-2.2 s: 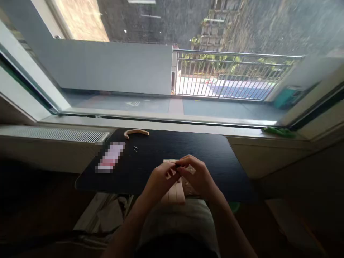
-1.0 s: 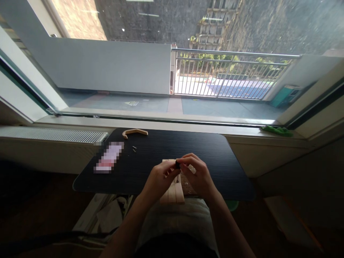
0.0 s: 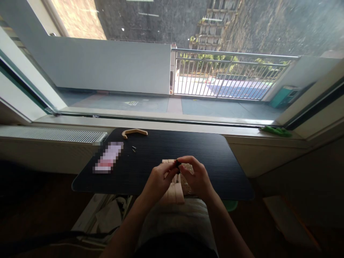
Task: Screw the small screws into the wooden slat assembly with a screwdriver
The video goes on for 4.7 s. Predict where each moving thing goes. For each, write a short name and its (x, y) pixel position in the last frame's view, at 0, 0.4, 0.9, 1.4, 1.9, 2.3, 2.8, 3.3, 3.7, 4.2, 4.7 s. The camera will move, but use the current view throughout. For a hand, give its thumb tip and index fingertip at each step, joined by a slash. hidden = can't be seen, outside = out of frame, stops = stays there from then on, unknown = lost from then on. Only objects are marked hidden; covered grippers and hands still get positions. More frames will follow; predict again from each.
left hand: (177, 168)/(180, 168) (179, 168)/(179, 164) (176, 168)/(169, 174) (179, 170)/(176, 166) (178, 171)/(177, 175) (178, 171)/(176, 176) (177, 170)/(176, 176) (177, 177)/(176, 177) (178, 186)/(178, 187) (169, 185)/(181, 183) (180, 215)/(182, 181)
right hand: (180, 166)/(177, 162) (181, 167)/(178, 163) (180, 167)/(176, 163) (177, 167)/(172, 164) (179, 167)/(172, 163) (180, 168)/(171, 162) (177, 169)/(170, 162) (177, 169)/(172, 163) (178, 170)/(173, 162) stops

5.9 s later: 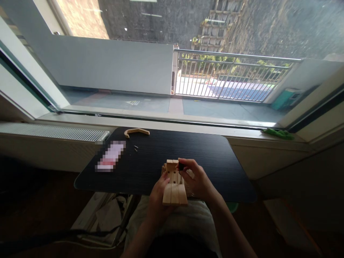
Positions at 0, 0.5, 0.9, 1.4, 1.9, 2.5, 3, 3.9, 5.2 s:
wooden slat assembly: (174, 183) (175, 183) (176, 180) (175, 177) stops
left hand: (179, 201)/(169, 179) (172, 193)/(166, 172) (169, 190)/(167, 171) (170, 188)/(167, 168) (173, 186)/(167, 168) stops
right hand: (181, 172)/(177, 162) (184, 172)/(176, 163) (185, 171)/(177, 162) (184, 166)/(178, 159) (183, 166)/(175, 159) (185, 162)/(177, 156) (184, 163)/(177, 157) (183, 161)/(177, 153) (181, 161)/(174, 152)

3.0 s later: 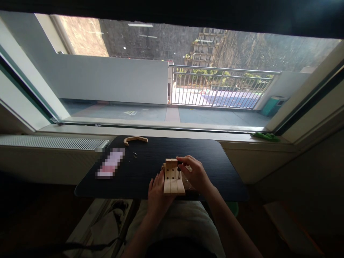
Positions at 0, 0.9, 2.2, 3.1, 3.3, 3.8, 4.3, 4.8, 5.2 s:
right hand: (180, 165)/(174, 160) (179, 164)/(174, 157) (178, 163)/(171, 155) (182, 167)/(175, 160) (180, 167)/(173, 160) (178, 167)/(173, 161) (184, 165)/(183, 169) (178, 162)/(181, 165) (178, 161)/(182, 162)

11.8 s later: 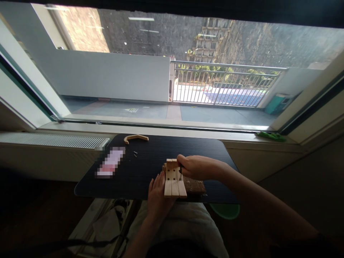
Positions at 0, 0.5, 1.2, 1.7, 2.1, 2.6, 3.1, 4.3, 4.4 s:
right hand: (181, 170)/(181, 169) (180, 169)/(181, 169) (179, 170)/(181, 168) (180, 169)/(182, 168) (180, 168)/(184, 166) (180, 168)/(183, 166) (179, 169)/(183, 166) (174, 166)/(180, 167) (173, 166)/(176, 167)

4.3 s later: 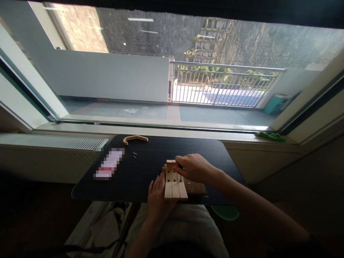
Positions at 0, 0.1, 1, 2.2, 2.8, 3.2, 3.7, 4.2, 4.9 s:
right hand: (174, 167)/(179, 168) (173, 167)/(176, 168) (182, 172)/(180, 172) (180, 171)/(180, 169) (178, 170)/(180, 167) (178, 170)/(181, 167) (177, 169)/(182, 166) (181, 171)/(179, 167) (183, 171)/(181, 170)

